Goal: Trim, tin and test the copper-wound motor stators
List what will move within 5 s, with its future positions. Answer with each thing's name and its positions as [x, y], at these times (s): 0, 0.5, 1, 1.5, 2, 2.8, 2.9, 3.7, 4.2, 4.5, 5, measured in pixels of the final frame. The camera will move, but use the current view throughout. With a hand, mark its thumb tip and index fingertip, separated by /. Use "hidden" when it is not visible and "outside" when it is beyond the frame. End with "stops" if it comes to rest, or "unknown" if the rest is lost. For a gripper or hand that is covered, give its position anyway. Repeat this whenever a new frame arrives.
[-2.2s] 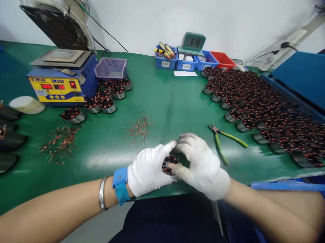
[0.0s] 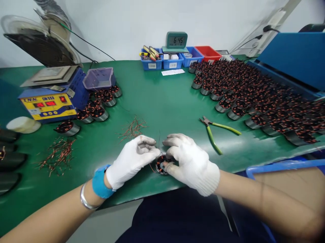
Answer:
left hand: [161, 151]/[157, 143] [159, 161]/[158, 167] [169, 173]/[163, 137] [169, 168]/[157, 134] [162, 171]/[158, 135] [160, 173]/[161, 139] [158, 173]/[160, 138] [165, 177]/[169, 158] [169, 177]/[165, 160] [170, 180]/[165, 160] [146, 157]/[146, 160]
right hand: [166, 163]/[168, 158] [166, 164]/[166, 160] [177, 152]/[178, 157] [174, 162]/[173, 161] [173, 154]/[163, 143] [173, 170]/[172, 142] [172, 181]/[165, 146] [184, 170]/[179, 169] [178, 173]/[171, 160] [178, 168]/[175, 168] [178, 167]/[179, 170]

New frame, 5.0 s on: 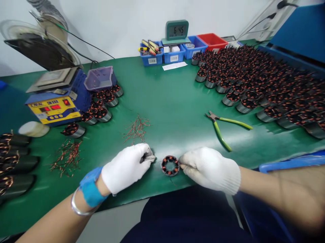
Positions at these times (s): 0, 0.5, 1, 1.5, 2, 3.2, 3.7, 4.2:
left hand: [150, 157]/[150, 160] [158, 172]/[157, 168] [177, 174]/[177, 159] [174, 171]/[177, 163] [174, 166]/[176, 165] [171, 168]/[175, 167] [169, 168]/[174, 157] [154, 148]/[162, 139]
right hand: [184, 166]/[185, 169] [182, 167]/[184, 170] [181, 167]/[185, 171] [193, 167]/[197, 169] [184, 167]/[180, 165] [185, 166]/[177, 143] [174, 165]/[179, 172] [178, 161]/[181, 168]

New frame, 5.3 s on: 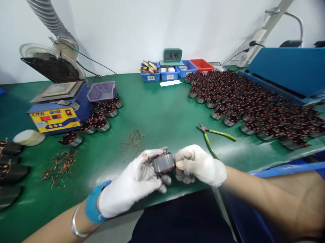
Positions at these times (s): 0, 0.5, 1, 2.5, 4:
copper-wound motor stator: [164, 163] [163, 174] [159, 174] [150, 169] [154, 168]
green-handled cutting pliers: [210, 136] [210, 136] [210, 136] [210, 141] [182, 182]
left hand: [163, 184]/[166, 155] [159, 161]/[170, 175] unknown
right hand: [173, 166]/[177, 172] [173, 172]/[180, 178] [170, 177]/[177, 184] [217, 150]/[219, 142] [174, 187]/[164, 177]

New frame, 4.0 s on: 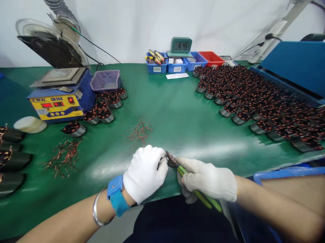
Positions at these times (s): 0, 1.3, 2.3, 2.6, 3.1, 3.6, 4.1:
green-handled cutting pliers: [189, 178] [181, 159] [213, 132] stops
copper-wound motor stator: [106, 115] [106, 115] [159, 153] [147, 143] [162, 161] [167, 165] [169, 164]
left hand: [163, 158]/[162, 161] [132, 123]/[122, 112] [166, 160]/[164, 157] [154, 148]/[151, 146] [168, 168]/[166, 165] [175, 183]/[166, 148] [177, 186]/[164, 135]
right hand: [183, 183]/[171, 172] [202, 124]/[208, 115] [207, 142]/[205, 137] [179, 155]/[169, 145] [186, 158]/[177, 151] [189, 183]/[179, 163] [188, 179]/[179, 159]

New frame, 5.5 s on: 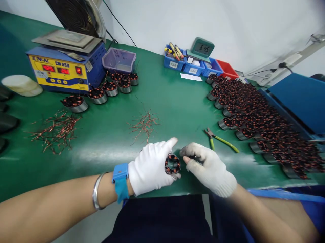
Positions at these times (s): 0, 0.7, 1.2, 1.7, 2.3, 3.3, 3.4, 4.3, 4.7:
left hand: [177, 172]/[176, 141] [176, 174]/[175, 141] [175, 173]/[175, 148] [172, 172]/[175, 152] [167, 172]/[176, 162] [170, 172]/[180, 154] [170, 172]/[179, 154] [170, 169]/[179, 158] [169, 169]/[177, 160]
right hand: [186, 159]/[183, 160] [193, 151]/[190, 152] [193, 147]/[193, 149] [198, 161]/[202, 159] [210, 184]/[217, 181] [204, 179]/[205, 182] [205, 198]/[206, 203] [195, 176]/[183, 160] [188, 183]/[192, 184]

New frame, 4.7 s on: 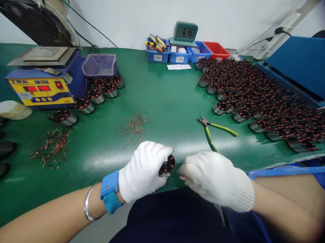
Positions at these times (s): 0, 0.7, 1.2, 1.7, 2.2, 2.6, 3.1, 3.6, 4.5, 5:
left hand: [164, 165]/[170, 155] [164, 165]/[171, 157] [167, 167]/[172, 159] [167, 168]/[170, 161] [167, 169]/[173, 159] [168, 170]/[170, 160] [168, 168]/[170, 159] [167, 166]/[167, 160] [168, 171]/[169, 162] [170, 172]/[170, 160]
right hand: [184, 176]/[189, 176] [183, 178]/[188, 176] [183, 161]/[189, 166] [185, 163]/[184, 163] [185, 164]/[184, 165] [183, 177]/[185, 166] [187, 157]/[187, 159] [176, 178]/[181, 181] [177, 183]/[164, 171] [189, 154]/[188, 151]

